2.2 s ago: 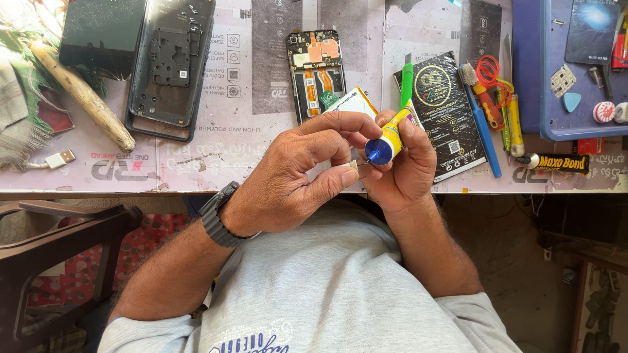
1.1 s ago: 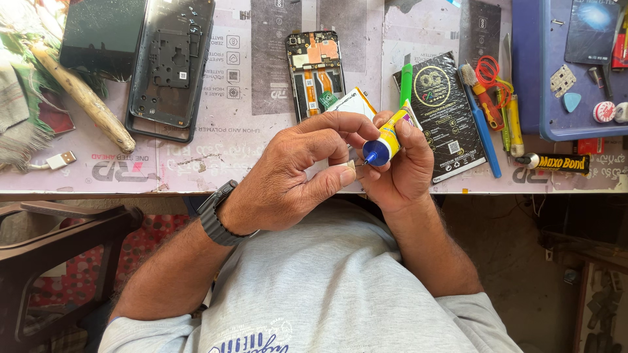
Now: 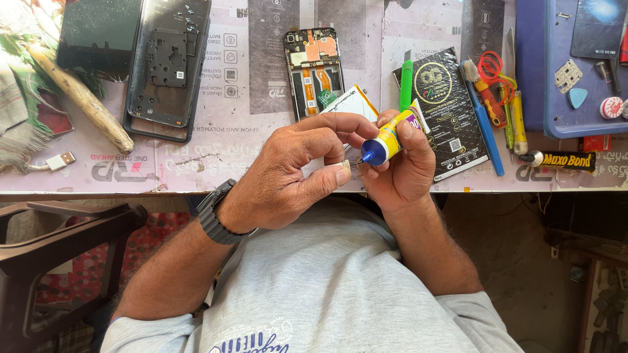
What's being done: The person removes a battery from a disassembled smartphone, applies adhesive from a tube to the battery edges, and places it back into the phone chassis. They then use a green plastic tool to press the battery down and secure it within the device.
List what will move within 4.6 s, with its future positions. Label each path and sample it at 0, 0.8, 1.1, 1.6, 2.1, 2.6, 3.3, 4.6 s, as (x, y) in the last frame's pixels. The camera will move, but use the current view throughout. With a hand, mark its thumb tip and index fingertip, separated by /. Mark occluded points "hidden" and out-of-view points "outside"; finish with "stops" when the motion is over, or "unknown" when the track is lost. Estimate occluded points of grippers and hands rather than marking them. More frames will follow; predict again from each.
yellow T7000 glue tube: (394, 136) (404, 138) (427, 142) (432, 150) (425, 160) (425, 157) (501, 114) (513, 129)
white phone battery with yellow edges: (350, 107) (350, 107) (350, 107) (350, 107) (350, 107) (350, 107) (350, 107) (375, 122)
small white glue cap: (346, 164) (340, 162) (335, 160) (333, 158) (331, 158) (397, 170) (466, 183) (524, 189)
left hand: (342, 172)/(328, 178) (334, 174)/(319, 175) (336, 171)/(318, 174) (334, 168)/(313, 177) (348, 163)/(334, 164) (347, 143)/(340, 166) (335, 166)/(328, 145) (358, 160)/(325, 97)
right hand: (409, 126)/(385, 126) (417, 129)/(397, 124) (426, 141)/(418, 126) (422, 151)/(421, 133) (400, 163)/(411, 138) (407, 156)/(412, 136) (472, 132)/(515, 101) (430, 128)/(451, 113)

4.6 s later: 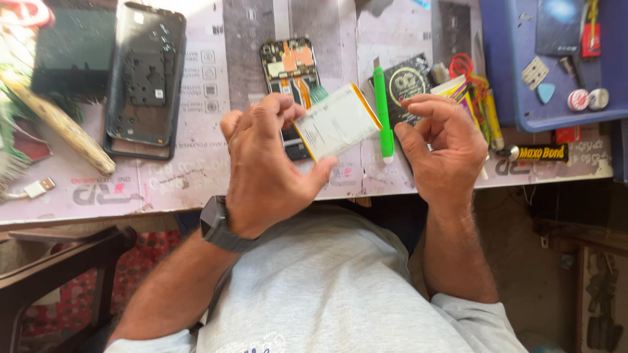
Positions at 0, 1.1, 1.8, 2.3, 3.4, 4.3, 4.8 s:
white phone battery with yellow edges: (338, 123) (341, 127) (340, 118) (355, 96) (297, 107) stops
open smartphone chassis: (292, 86) (292, 86) (292, 86) (292, 86) (292, 86) (287, 100) (289, 98)
left hand: (329, 162)/(290, 102) (311, 171)/(304, 102) (317, 157)/(310, 109) (307, 150)/(274, 104) (291, 164)/(275, 133) (301, 168)/(288, 116) (302, 168)/(287, 120)
right hand: (397, 126)/(415, 110) (377, 121)/(406, 70) (317, 153)/(375, 105) (346, 114)/(381, 69) (325, 135)/(289, 89) (313, 74)/(308, 31) (307, 73)/(304, 35)

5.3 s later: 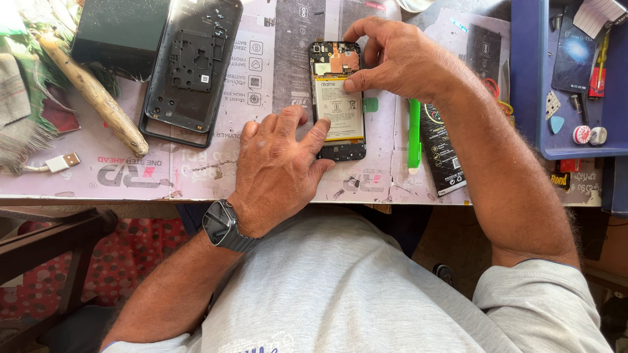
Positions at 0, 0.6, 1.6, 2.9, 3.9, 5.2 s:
white phone battery with yellow edges: (339, 109) (349, 114) (340, 117) (335, 115) (336, 115) (348, 130)
open smartphone chassis: (338, 101) (352, 96) (334, 101) (331, 98) (331, 97) (345, 112)
left hand: (332, 167)/(327, 122) (333, 131)/(300, 70) (310, 87)/(327, 75) (318, 88)/(330, 76) (329, 97)/(328, 75) (351, 122)/(348, 87)
right hand: (346, 92)/(348, 40) (367, 88)/(371, 13) (370, 108)/(378, 114) (360, 112)/(368, 115) (358, 114)/(377, 102) (368, 106)/(367, 104)

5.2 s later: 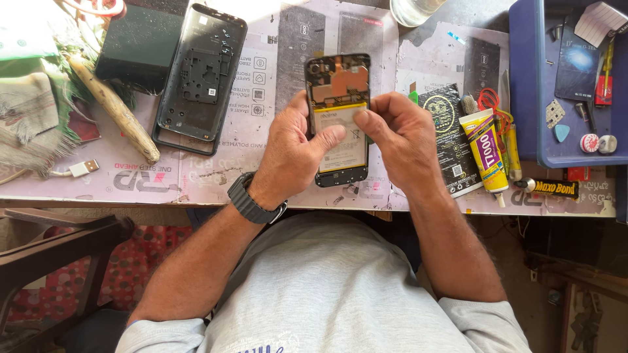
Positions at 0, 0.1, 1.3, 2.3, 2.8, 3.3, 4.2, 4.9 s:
white phone battery with yellow edges: (341, 137) (345, 141) (341, 157) (345, 160) (345, 161) (345, 161) (342, 163) (333, 165)
open smartphone chassis: (339, 121) (347, 123) (338, 131) (340, 134) (340, 136) (341, 136) (337, 136) (331, 140)
left hand: (343, 130)/(340, 97) (347, 136)/(345, 104) (344, 124)/(330, 86) (348, 129)/(333, 83) (349, 131)/(336, 84) (351, 131)/(333, 78) (349, 128)/(331, 77) (339, 120)/(310, 50)
right hand: (360, 114)/(360, 112) (366, 120)/(365, 111) (358, 128)/(360, 115) (361, 132)/(360, 119) (357, 131)/(360, 122) (361, 134)/(362, 122) (357, 129)/(357, 120) (342, 140)/(345, 116)

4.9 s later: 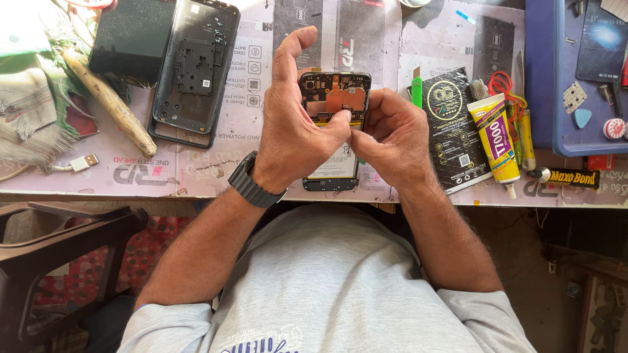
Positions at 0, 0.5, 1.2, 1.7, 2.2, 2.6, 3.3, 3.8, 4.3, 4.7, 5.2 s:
white phone battery with yellow edges: (336, 157) (337, 157) (349, 143) (343, 143) (346, 146) (349, 146) (343, 147) stops
open smartphone chassis: (334, 130) (334, 130) (352, 122) (348, 121) (352, 125) (353, 125) (347, 125) stops
left hand: (341, 110)/(307, 35) (343, 110)/(310, 33) (346, 122)/(346, 86) (340, 119)/(344, 82) (347, 124)/(347, 89) (347, 125)/(347, 94) (340, 110)/(341, 96) (339, 110)/(340, 97) (339, 111)/(341, 95) (338, 114)/(341, 102) (344, 111)/(344, 95)
right hand: (345, 130)/(348, 105) (353, 125)/(351, 106) (372, 110)/(373, 99) (366, 106)/(363, 84) (382, 117)/(367, 89) (372, 111)/(363, 90) (356, 111)/(354, 91) (350, 110)/(350, 92) (363, 111)/(354, 91) (355, 117)/(350, 92) (358, 114)/(354, 89)

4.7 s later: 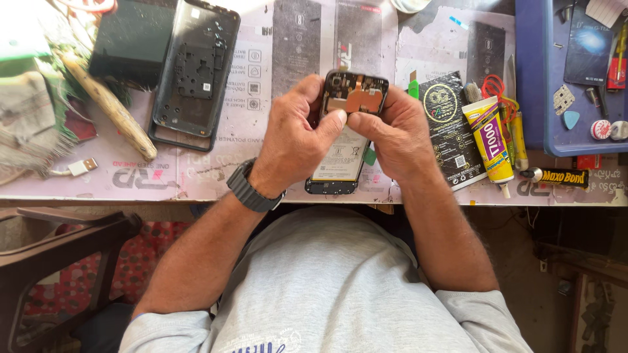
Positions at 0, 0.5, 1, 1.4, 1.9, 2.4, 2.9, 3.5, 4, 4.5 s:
white phone battery with yellow edges: (343, 152) (345, 148) (348, 120) (348, 111) (357, 108) (350, 114) (349, 115) (343, 118) stops
open smartphone chassis: (347, 131) (350, 129) (352, 104) (348, 94) (359, 87) (348, 94) stops
left hand: (339, 115)/(341, 103) (345, 112)/(345, 96) (347, 116)/(347, 93) (343, 106)/(341, 88) (351, 113)/(347, 90) (340, 96)/(333, 90) (339, 95)/(334, 88) (350, 110)/(337, 88) (349, 110)/(338, 87) (337, 96)/(334, 92)
right hand: (355, 119)/(350, 94) (358, 115)/(354, 91) (361, 115)/(367, 79) (360, 138)/(359, 94) (366, 119)/(364, 101) (356, 135)/(358, 108) (380, 110)/(366, 107) (358, 118)/(357, 104) (366, 109)/(357, 104) (363, 117)/(356, 106)

